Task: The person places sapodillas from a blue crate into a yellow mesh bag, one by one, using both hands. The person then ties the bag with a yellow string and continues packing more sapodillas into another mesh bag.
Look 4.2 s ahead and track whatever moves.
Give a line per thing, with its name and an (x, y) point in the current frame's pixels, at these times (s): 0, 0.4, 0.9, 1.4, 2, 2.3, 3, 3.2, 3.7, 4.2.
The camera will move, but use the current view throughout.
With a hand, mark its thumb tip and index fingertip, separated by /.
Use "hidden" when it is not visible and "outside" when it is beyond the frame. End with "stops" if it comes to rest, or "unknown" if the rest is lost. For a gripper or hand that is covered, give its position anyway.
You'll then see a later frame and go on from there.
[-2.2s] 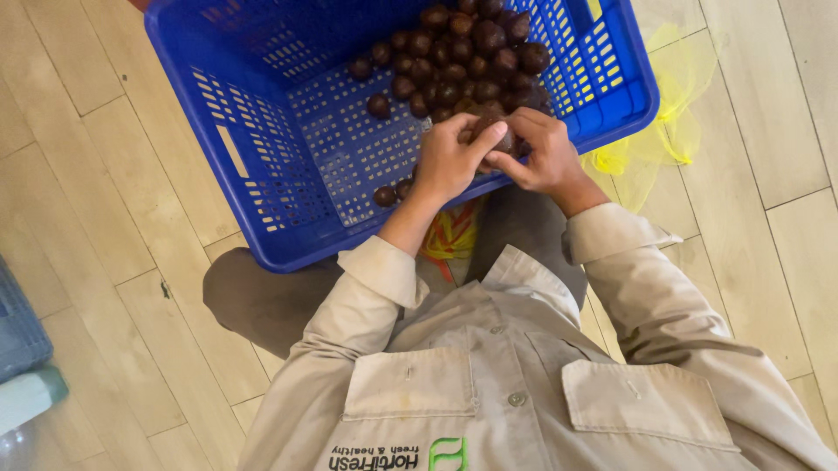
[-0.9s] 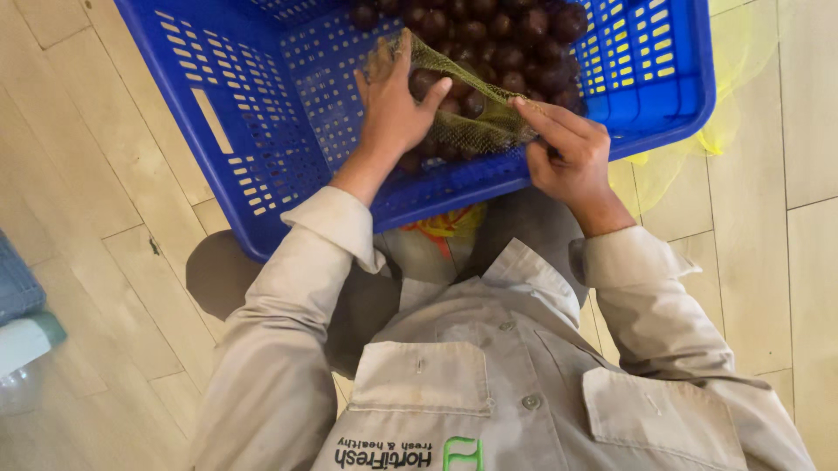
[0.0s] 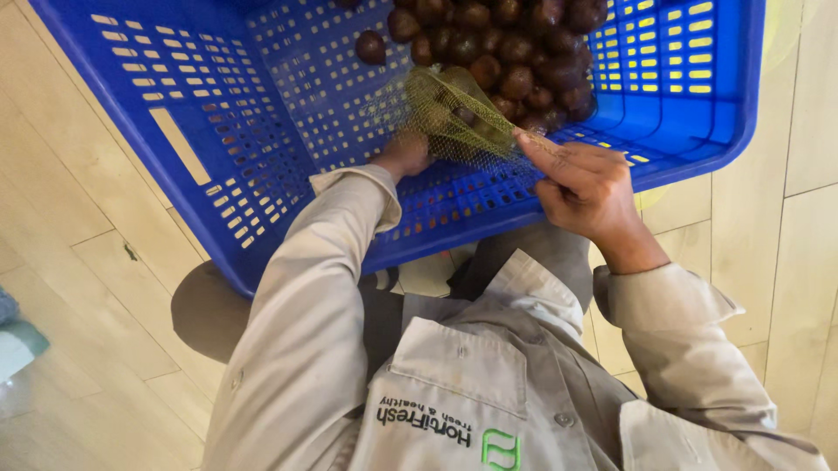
yellow mesh bag: (458, 115) (469, 111) (472, 111) (467, 110) (486, 112) (476, 83) (475, 103) stops
brown sapodilla: (410, 150) (415, 137) (427, 193) (444, 200) (445, 152) (517, 84) hidden hidden hidden hidden
brown sapodilla: hidden hidden hidden hidden hidden hidden (406, 153) (408, 154) (415, 157) (428, 163)
left hand: (438, 157)/(427, 145) (426, 135)/(430, 132) (417, 153)/(439, 154) (439, 176)/(452, 168) (439, 129)/(455, 102) (531, 76)/(502, 44) (412, 156)/(408, 137) (419, 159)/(420, 134) (415, 155)/(407, 144) (430, 155)/(444, 133)
right hand: (549, 174)/(523, 138) (547, 159)/(528, 122) (545, 144)/(526, 107) (545, 141)/(526, 104) (545, 144)/(530, 101) (561, 122)/(561, 72) (566, 135)/(551, 107) (562, 139)/(553, 110) (556, 133)/(548, 106) (554, 120)/(544, 93)

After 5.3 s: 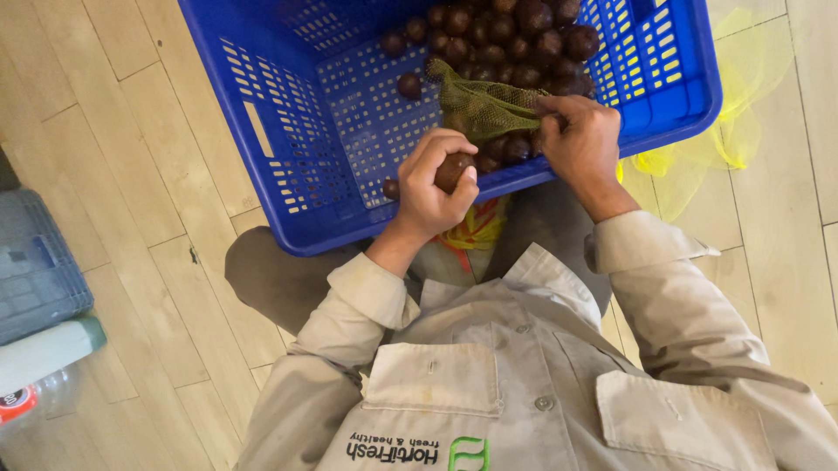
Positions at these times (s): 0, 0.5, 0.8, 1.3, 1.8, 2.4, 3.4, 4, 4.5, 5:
yellow mesh bag: (486, 109) (485, 109) (486, 107) (500, 97) (483, 112) (487, 109) (506, 103) (504, 123) (484, 108) (483, 108)
brown sapodilla: (454, 171) (439, 153) (443, 147) (524, 105) hidden hidden hidden hidden hidden hidden
brown sapodilla: (392, 188) (392, 188) (392, 188) (393, 189) (393, 189) (411, 162) (488, 116) hidden hidden hidden
brown sapodilla: (409, 85) (409, 85) (409, 85) (409, 85) (409, 85) (409, 85) (409, 85) (409, 85) (410, 87) (410, 112)
left hand: (470, 167)/(468, 147) (460, 144)/(448, 134) (465, 137)/(459, 126) (524, 83)/(510, 71) (403, 168)/(403, 160) (421, 156)/(423, 152) (496, 129)/(495, 102) (515, 98)/(508, 104) (424, 102)/(419, 77) (421, 101)/(418, 99)
right hand: (553, 114)/(542, 99) (552, 114)/(543, 101) (551, 118)/(542, 95) (558, 118)/(553, 76) (560, 129)/(546, 114) (554, 128)/(544, 114) (553, 116)/(545, 88) (553, 122)/(543, 111) (551, 130)/(545, 131) (551, 123)/(543, 125)

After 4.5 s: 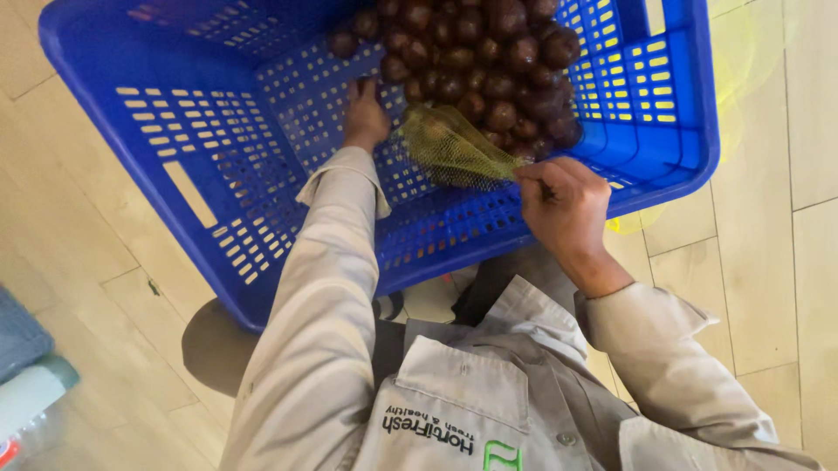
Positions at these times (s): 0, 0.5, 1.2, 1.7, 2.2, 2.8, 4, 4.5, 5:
yellow mesh bag: (453, 145) (452, 147) (453, 149) (454, 150) (457, 152) (477, 144) (453, 145) (463, 154) (469, 155)
brown sapodilla: (365, 89) (369, 122) (388, 234) (400, 273) (401, 233) hidden hidden hidden hidden
brown sapodilla: (394, 68) (394, 68) (394, 68) (394, 68) (394, 68) (394, 68) (421, 56) (406, 147) (413, 165)
left hand: (383, 103)/(375, 72) (380, 107)/(376, 101) (390, 209)/(400, 197) (391, 243)/(412, 224) (401, 193)/(416, 188) (485, 132)/(473, 127) (423, 49)/(422, 24) (397, 127)/(421, 122) (414, 184)/(423, 147)
right hand: (530, 170)/(523, 172) (529, 163)/(521, 166) (527, 147)/(519, 145) (526, 146)/(518, 144) (528, 148)/(518, 142) (533, 153)/(522, 148) (534, 160)/(526, 163) (533, 146)/(525, 147) (532, 142)/(526, 141)

